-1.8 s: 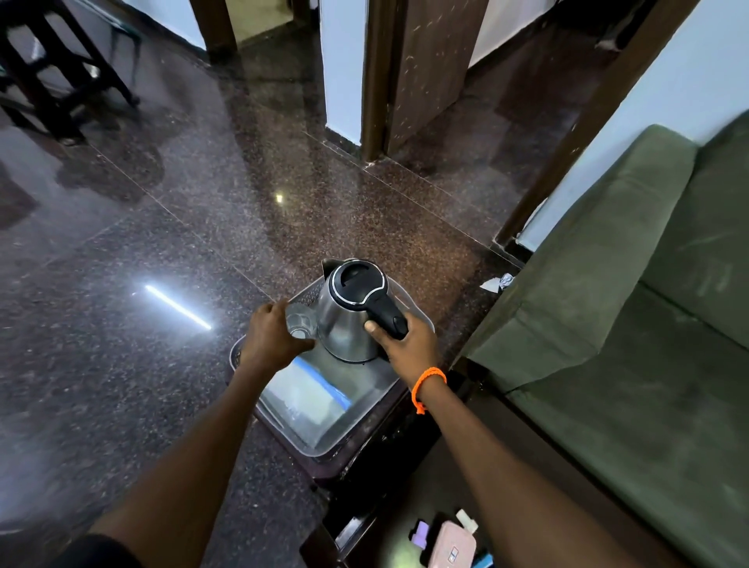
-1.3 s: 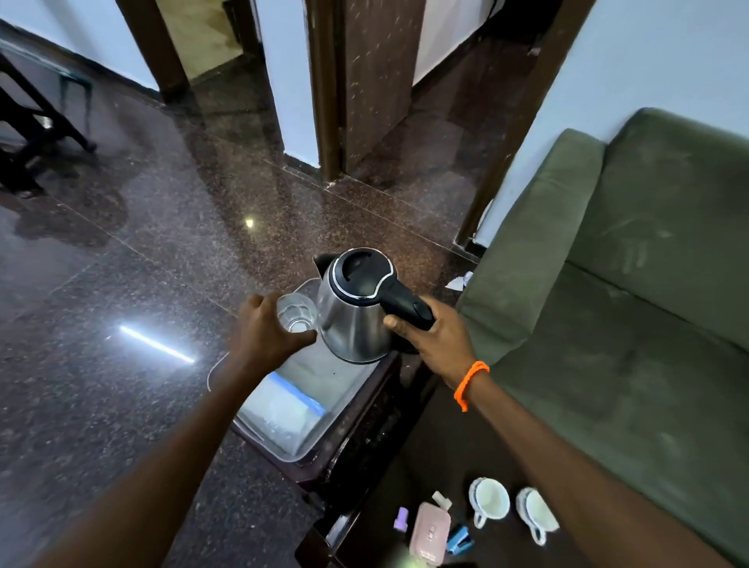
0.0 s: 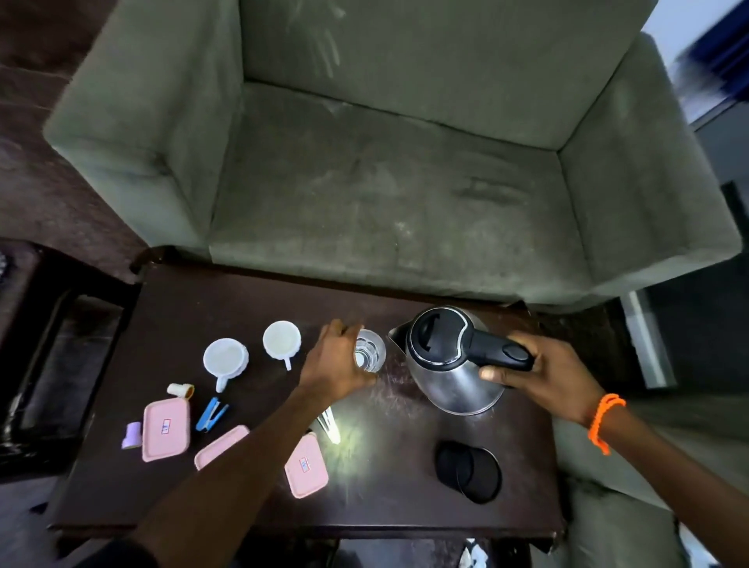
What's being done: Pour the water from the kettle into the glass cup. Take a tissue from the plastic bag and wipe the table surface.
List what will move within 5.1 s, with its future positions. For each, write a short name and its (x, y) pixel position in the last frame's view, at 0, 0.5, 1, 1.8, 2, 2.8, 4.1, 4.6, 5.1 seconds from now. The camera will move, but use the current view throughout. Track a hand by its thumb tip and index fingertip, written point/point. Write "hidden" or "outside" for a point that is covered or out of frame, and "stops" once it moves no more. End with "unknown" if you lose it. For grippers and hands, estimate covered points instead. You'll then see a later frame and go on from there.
steel electric kettle: (454, 361) (442, 366) (447, 366) (460, 370) (463, 369) (438, 367) outside outside outside
left hand: (381, 380)/(362, 324) (383, 383)/(367, 331) (377, 388)/(353, 331) (353, 400)/(335, 348) (346, 403)/(329, 355) (315, 414)/(297, 372) outside outside outside
right hand: (481, 375)/(496, 365) (449, 376)/(470, 363) (443, 369)/(469, 355) (455, 377)/(479, 356) (456, 375)/(479, 352) (453, 381)/(469, 368) outside outside outside

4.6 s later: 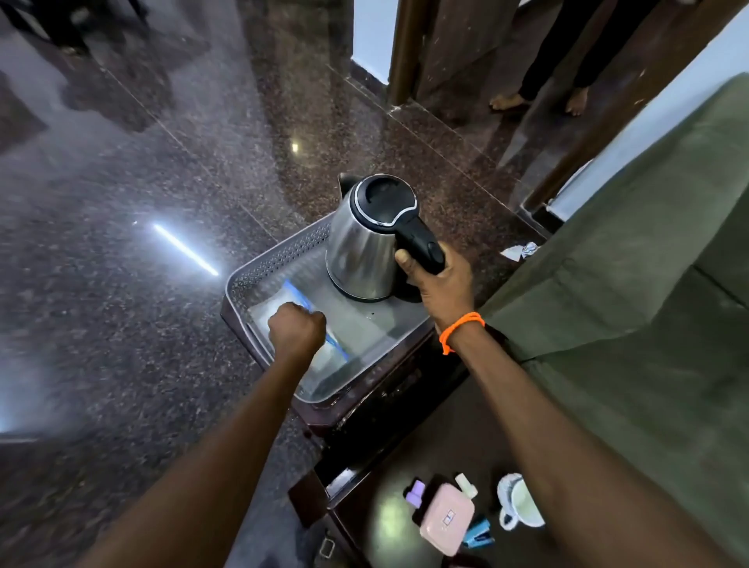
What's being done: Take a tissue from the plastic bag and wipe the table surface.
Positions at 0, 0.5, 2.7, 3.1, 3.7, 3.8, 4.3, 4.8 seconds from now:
clear zip bag with blue seal: (293, 326) (325, 323) (536, 479) outside outside outside outside outside
white tissue: (281, 326) (312, 325) (586, 544) outside outside outside outside outside
left hand: (314, 320)/(313, 330) (324, 313)/(321, 307) (540, 485)/(538, 495) outside outside outside outside outside
right hand: (395, 254)/(413, 257) (355, 297)/(350, 296) (591, 542)/(586, 511) outside outside outside outside outside

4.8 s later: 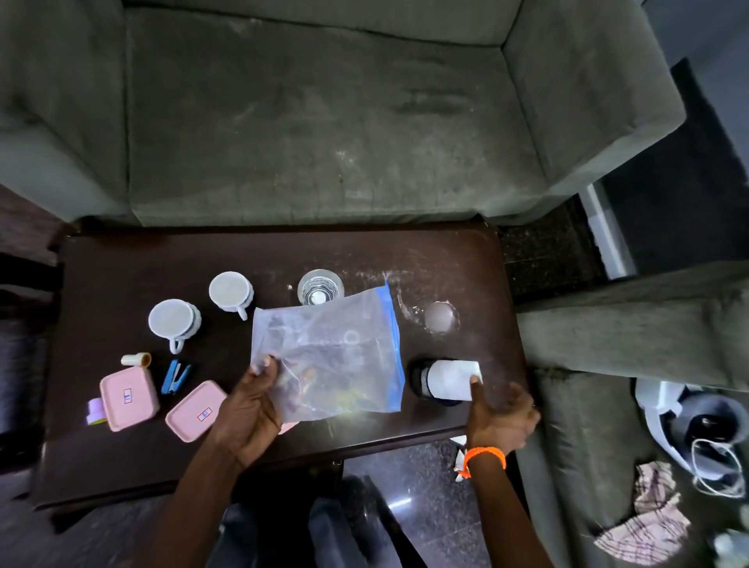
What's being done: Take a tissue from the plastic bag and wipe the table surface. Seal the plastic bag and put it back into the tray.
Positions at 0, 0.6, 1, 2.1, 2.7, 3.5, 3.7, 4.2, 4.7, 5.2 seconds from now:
clear zip bag with blue seal: (330, 355) (231, 351) (43, 397) outside outside outside outside outside outside outside
left hand: (277, 360)/(275, 358) (221, 402)/(225, 368) (33, 375)/(40, 369) outside outside outside outside outside outside outside
right hand: (472, 378)/(504, 387) (282, 336)/(272, 336) (167, 345)/(176, 314) outside outside outside outside outside outside outside

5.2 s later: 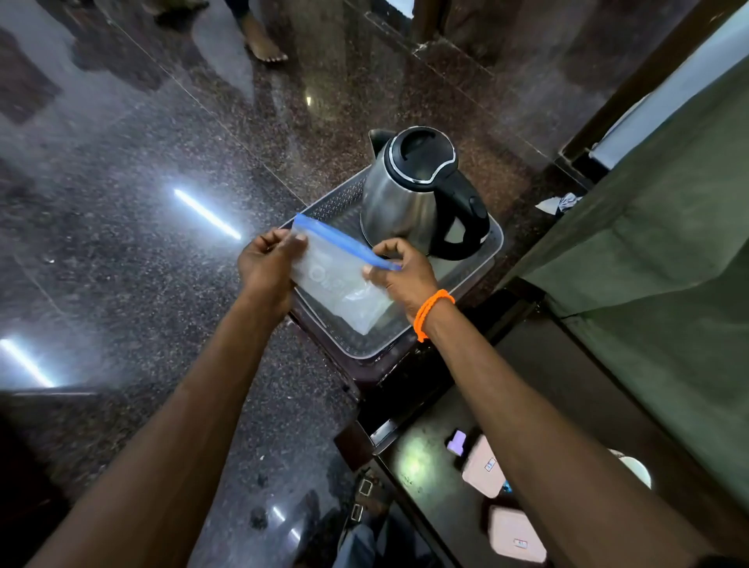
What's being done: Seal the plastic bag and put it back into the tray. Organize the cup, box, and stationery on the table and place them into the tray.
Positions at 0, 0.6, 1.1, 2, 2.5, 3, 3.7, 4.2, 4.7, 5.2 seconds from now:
clear zip bag with blue seal: (339, 274) (343, 293) (350, 287) (385, 317) stops
white teacup: (632, 471) (632, 471) (632, 471) (589, 463) (563, 431) (350, 236) (336, 225) stops
white teacup: (624, 478) (624, 478) (624, 478) (617, 471) (612, 428) (429, 270) (409, 274) stops
small pink box: (483, 467) (483, 467) (483, 467) (483, 467) (483, 467) hidden hidden (492, 473) (491, 470) (404, 325)
small pink box: (516, 535) (516, 535) (516, 535) (516, 535) (516, 535) hidden hidden (508, 515) (523, 513) (457, 358)
left hand: (308, 245)/(296, 240) (327, 270)/(325, 254) (322, 281)/(328, 270) (578, 491)/(586, 441) (557, 468)/(562, 410) (349, 271)/(359, 225) (403, 283)/(393, 236) (489, 502)/(516, 442) (480, 501)/(508, 443) (396, 363)/(429, 299)
right hand: (363, 275)/(373, 256) (360, 299)/(377, 271) (359, 312)/(350, 298) (599, 496)/(617, 458) (594, 444)/(626, 417) (411, 281)/(449, 262) (442, 314)/(471, 302) (485, 511)/(539, 497) (504, 533)/(552, 496) (433, 390)/(483, 332)

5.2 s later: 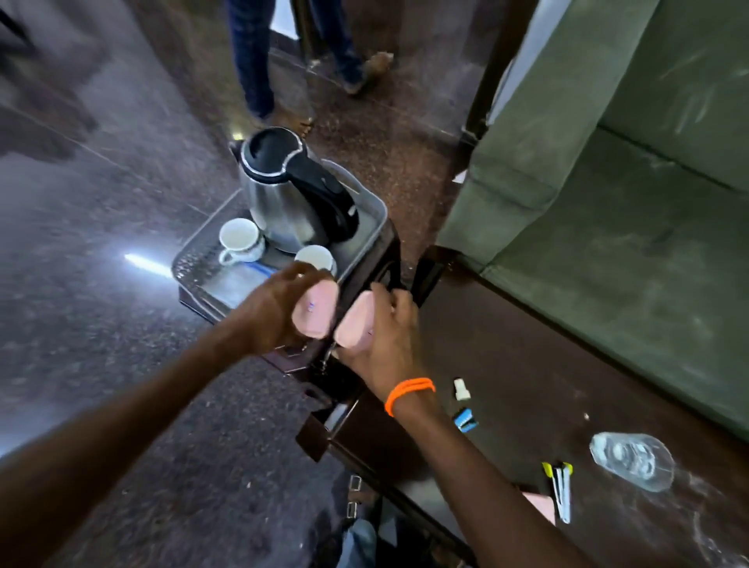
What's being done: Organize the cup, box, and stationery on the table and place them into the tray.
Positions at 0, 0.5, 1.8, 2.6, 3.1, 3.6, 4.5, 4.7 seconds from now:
small pink box: (315, 308) (261, 296) (259, 287) stops
small pink box: (356, 321) (276, 310) (288, 308) stops
small pink box: (540, 506) hidden (541, 538) (323, 333) (208, 265) (218, 268) hidden hidden
yellow and silver stapler: (561, 490) (561, 490) (561, 490) (561, 490) (561, 490) (561, 490) (543, 467) (540, 462)
left hand: (305, 341)/(322, 277) (237, 322)/(272, 272) (534, 563)/(534, 484) (306, 369)/(326, 301) (194, 291)/(220, 239) (199, 275)/(221, 235) (469, 431)/(472, 407) (469, 422)/(467, 413)
right hand: (337, 354)/(371, 292) (273, 326)/(299, 285) outside/(538, 493) (324, 368)/(337, 313) (196, 290)/(216, 259) (224, 276)/(228, 263) (529, 470)/(541, 448) (541, 469)/(542, 451)

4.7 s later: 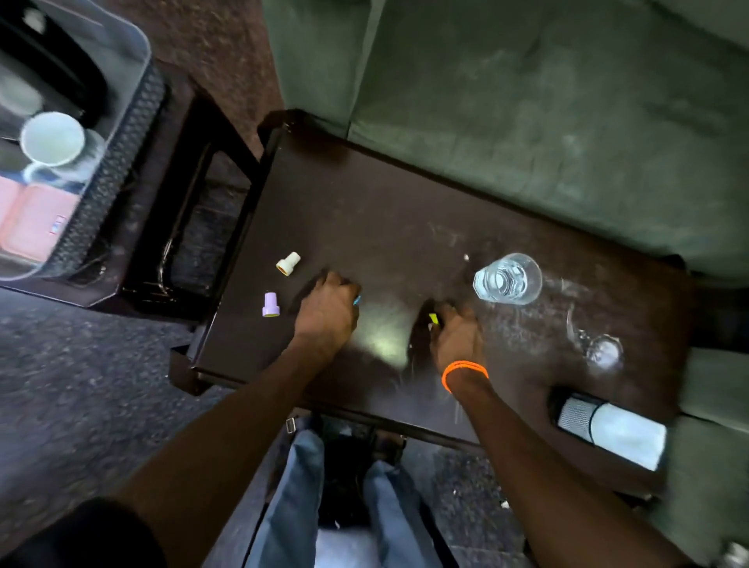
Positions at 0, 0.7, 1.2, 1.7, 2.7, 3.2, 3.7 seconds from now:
small blue stapler: (356, 301) (14, 189) outside outside stops
yellow and silver stapler: (437, 321) (68, 184) (33, 243) stops
small purple stamp: (270, 305) (270, 305) (270, 305) (270, 305) outside outside hidden
small cream stamp: (288, 263) (288, 263) (288, 263) (276, 239) outside outside hidden
left hand: (354, 303)/(353, 296) (33, 193)/(15, 164) outside (213, 292)/(214, 276) outside outside outside
right hand: (436, 326)/(436, 309) (33, 165)/(67, 165) (9, 196)/(27, 179) (242, 232)/(245, 216) outside outside outside

